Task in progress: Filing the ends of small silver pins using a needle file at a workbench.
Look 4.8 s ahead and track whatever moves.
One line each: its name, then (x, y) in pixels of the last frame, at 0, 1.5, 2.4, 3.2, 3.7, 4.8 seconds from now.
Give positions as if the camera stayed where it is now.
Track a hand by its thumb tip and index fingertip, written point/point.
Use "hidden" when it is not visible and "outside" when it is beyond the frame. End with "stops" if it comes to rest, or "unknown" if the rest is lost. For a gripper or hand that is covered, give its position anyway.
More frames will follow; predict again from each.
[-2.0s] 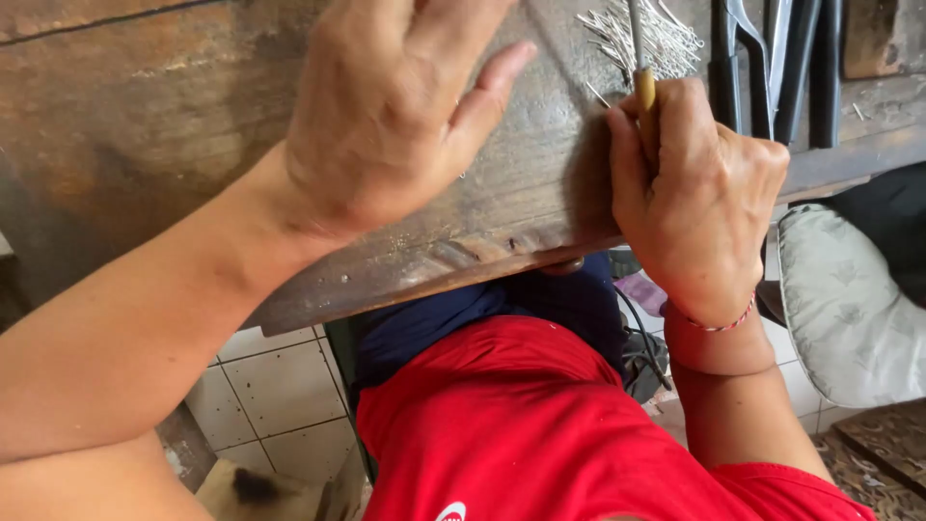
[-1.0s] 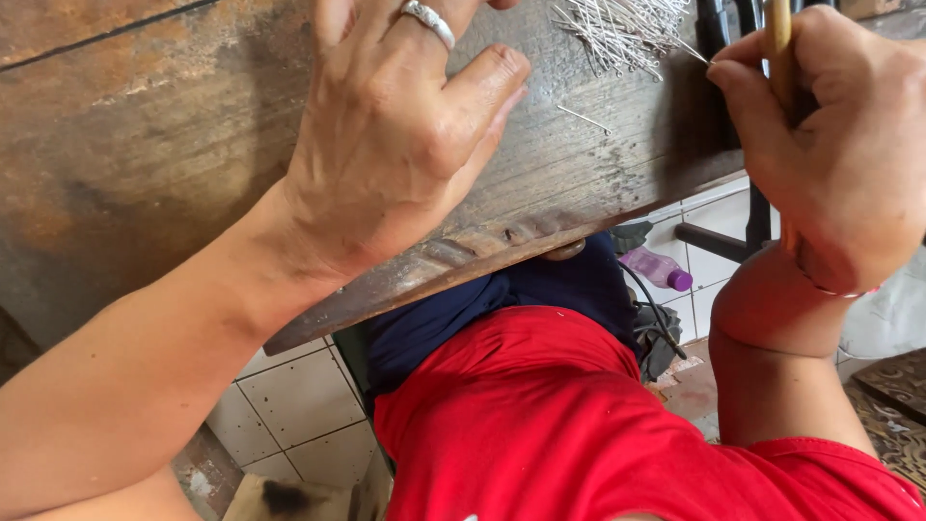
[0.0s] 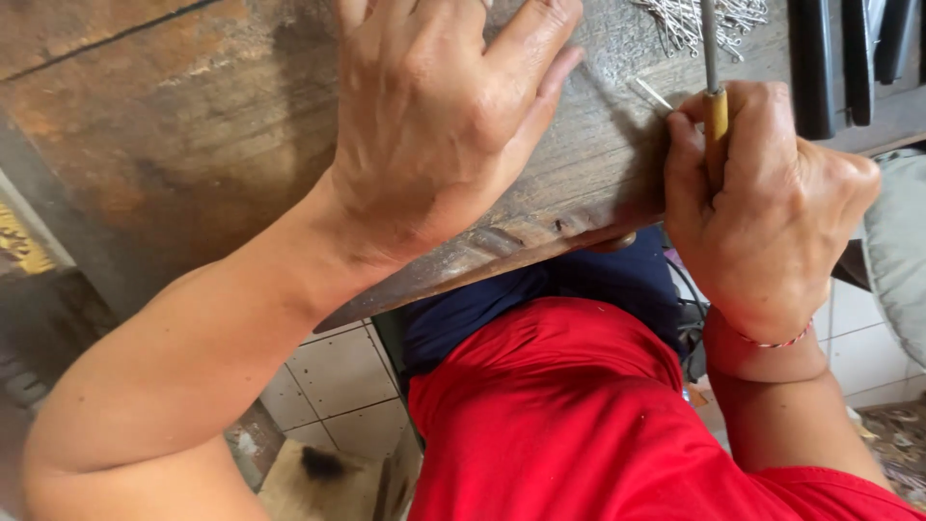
needle file with wooden handle: (715, 98) outside outside (642, 19) (699, 15) (726, 19)
small bunch of silver pins: (653, 94) (602, 65) (616, 63) (626, 18) (636, 57) (647, 65)
left hand: (563, 42)/outside (584, 35)/(594, 25) (600, 39)/(603, 22) (604, 37)/(602, 22) (599, 77)/(608, 74) (625, 96)/(616, 87)
right hand: (689, 109)/(724, 132) (659, 42)/(709, 69) (666, 30)/(676, 51) (592, 69)/(617, 73) (613, 60)/(617, 53) (633, 54)/(618, 55)

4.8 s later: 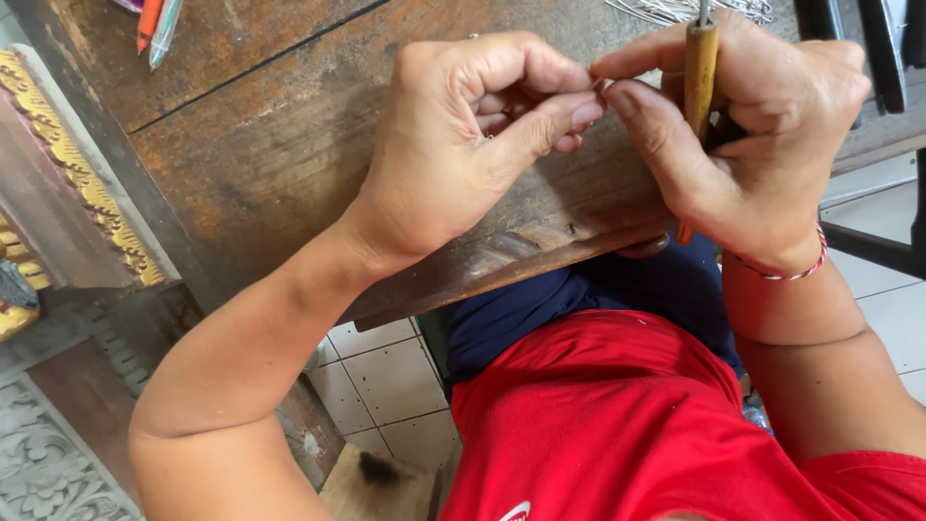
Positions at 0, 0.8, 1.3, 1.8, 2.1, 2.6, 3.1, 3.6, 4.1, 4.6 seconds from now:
needle file with wooden handle: (702, 33) (642, 88) (622, 103) (681, 76) (760, 159) (587, 286) (573, 289) (560, 287) (568, 296) (529, 260)
small bunch of silver pins: (598, 87) (569, 44) (563, 58) (521, 178) (503, 227) (482, 286) (485, 276) stops
left hand: (601, 111)/(593, 104) (567, 55)/(560, 67) (567, 68)/(553, 84) (530, 152)/(526, 170) (455, 297)/(477, 302) (475, 301)/(492, 287) (479, 290)/(495, 283) (479, 287)/(496, 286) (479, 292)/(494, 280) (482, 296)/(496, 281)
right hand: (618, 72)/(607, 73) (628, 141)/(642, 38) (616, 150)/(612, 73) (675, 114)/outside (773, 114)/(750, 181) (594, 306)/(589, 273) (586, 297)/(569, 283) (569, 294)/(550, 285) (573, 305)/(556, 286) (535, 280)/(524, 240)

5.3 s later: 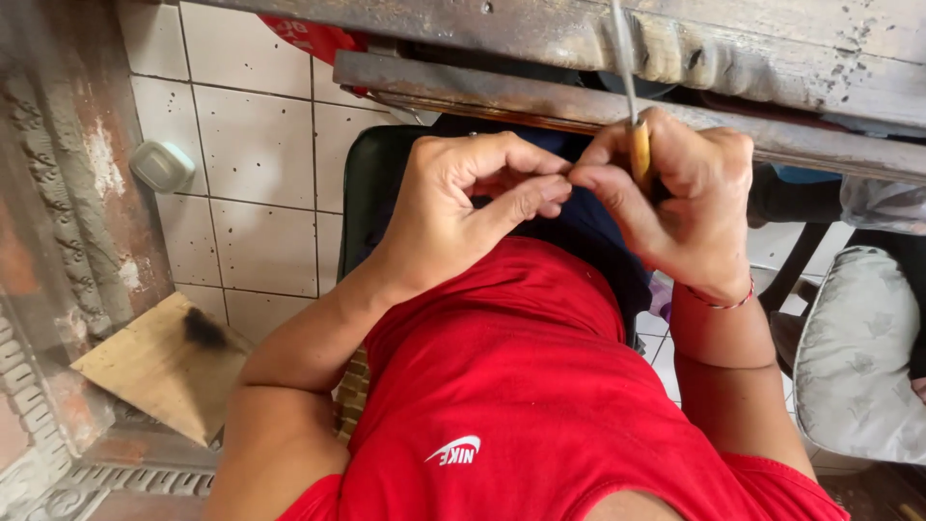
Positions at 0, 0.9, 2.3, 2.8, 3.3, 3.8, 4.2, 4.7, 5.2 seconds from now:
needle file with wooden handle: (638, 127) (601, 180) (599, 146) (610, 146) (619, 112) (641, 138) (622, 154) (624, 110) (694, 45)
small bunch of silver pins: (567, 175) (563, 136) (559, 76) (559, 70) (566, 74) (571, 58) (571, 65) (573, 60) (595, 44)
left hand: (566, 190)/(567, 177) (553, 144)/(553, 151) (551, 83)/(554, 92) (552, 81)/(552, 94) (559, 93)/(558, 95) (569, 64)/(570, 81) (564, 71)/(567, 70) (562, 69)/(566, 70) (584, 57)/(590, 60)
right hand: (576, 162)/(598, 175) (596, 203)/(598, 151) (599, 165)/(597, 134) (606, 154)/(610, 124) (616, 136)/(628, 89) (641, 173)/(651, 114) (629, 173)/(622, 128) (628, 130)/(618, 75) (693, 94)/(701, 16)

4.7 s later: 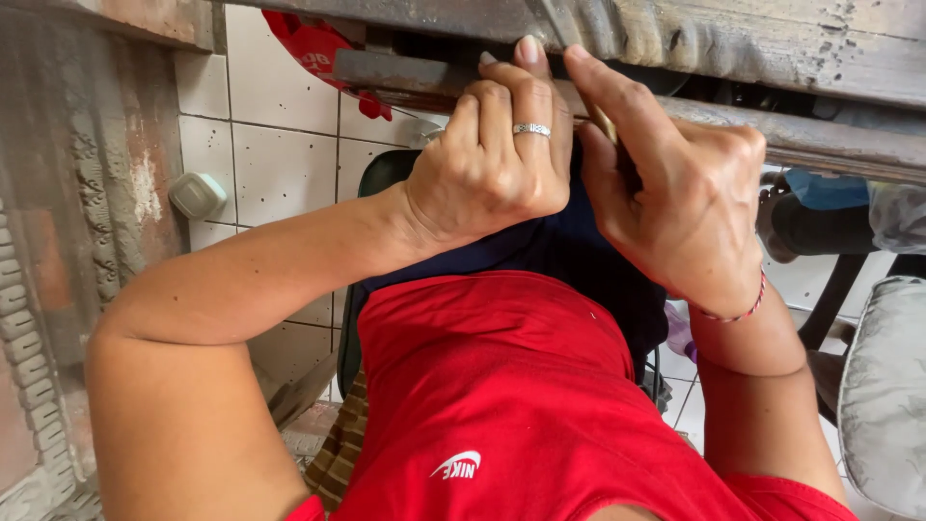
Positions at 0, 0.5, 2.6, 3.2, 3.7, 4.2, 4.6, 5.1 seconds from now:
needle file with wooden handle: (590, 94) (646, 19) outside outside outside outside outside outside
small bunch of silver pins: (530, 38) (550, 22) hidden hidden hidden hidden hidden hidden
left hand: (520, 47)/(524, 48) (539, 34)/(546, 38) outside outside outside outside outside outside
right hand: (597, 116)/(579, 57) (651, 70)/outside outside outside outside outside outside outside

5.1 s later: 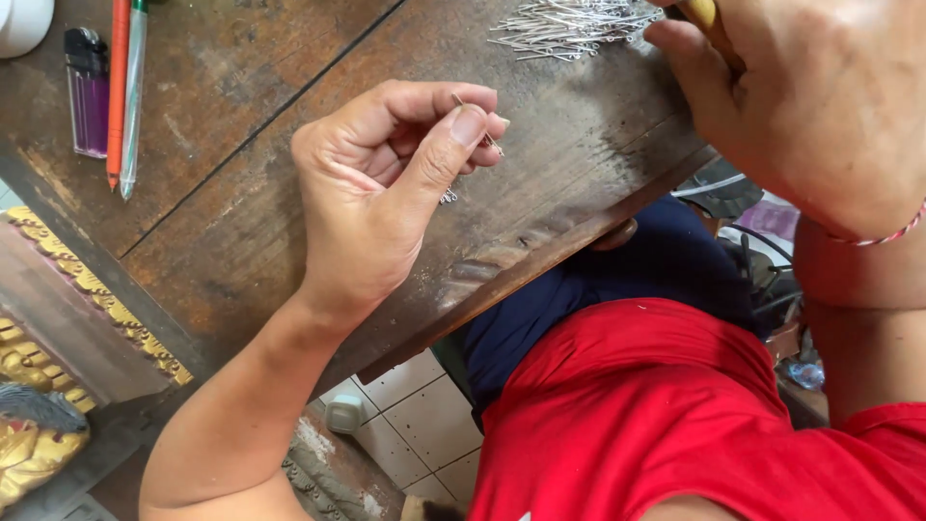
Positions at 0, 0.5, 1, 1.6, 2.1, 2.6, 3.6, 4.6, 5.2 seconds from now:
needle file with wooden handle: (697, 9) (698, 6) (631, 79) (607, 115) (592, 118) (600, 106) (599, 144) (580, 99) (591, 69)
small bunch of silver pins: (480, 127) (486, 134) (500, 131) (481, 139) (496, 149) (497, 116) (508, 124) (525, 146) (498, 119)
left hand: (473, 119)/(485, 105) (484, 125)/(490, 109) (500, 133)/(507, 110) (472, 117)/(494, 110) (491, 138)/(503, 133) (501, 135)/(515, 128) (510, 141)/(518, 141) (518, 158)/(518, 167) (498, 138)/(496, 135)
right hand: (668, 20)/(730, 50) (670, 36)/(696, 28) (558, 114)/(574, 134) (501, 195)/(504, 50) (497, 175)/(494, 84) (600, 138)/(573, 57) (602, 177)/(573, 107) (535, 137)/(541, 130) (530, 137)/(526, 66)

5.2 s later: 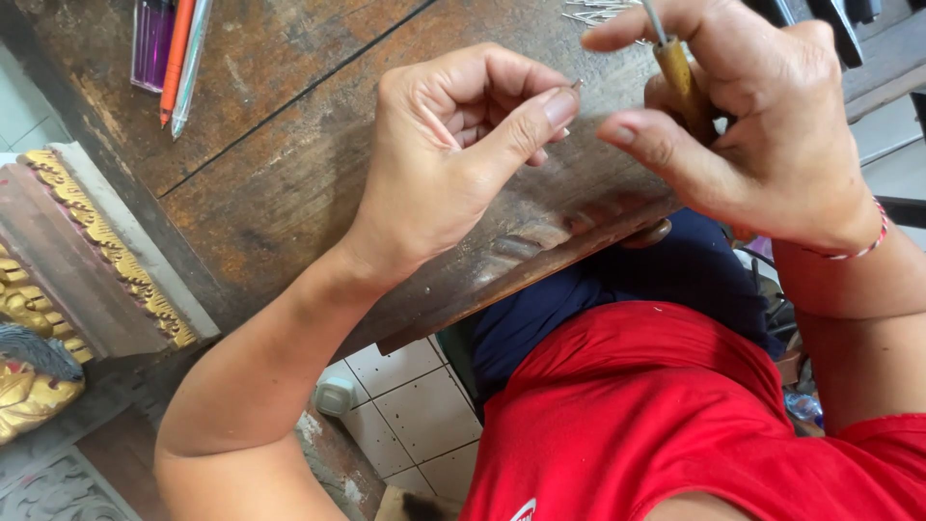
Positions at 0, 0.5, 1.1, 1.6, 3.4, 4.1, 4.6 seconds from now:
needle file with wooden handle: (668, 51) (635, 125) (650, 112) (590, 83) (753, 128) (621, 275) (578, 280)
small bunch of silver pins: (576, 87) (567, 82) (561, 74) (552, 108) hidden (505, 281) (502, 279)
left hand: (574, 105)/(569, 104) (565, 94)/(559, 105) (557, 92)/(554, 87) (555, 99)/(556, 85) unknown
right hand: (596, 114)/(601, 43) (636, 147)/(606, 85) (602, 162)/(646, 34) (529, 122)/(561, 33) (730, 88)/(746, 153) (625, 281)/(610, 247) (589, 287)/(562, 274)

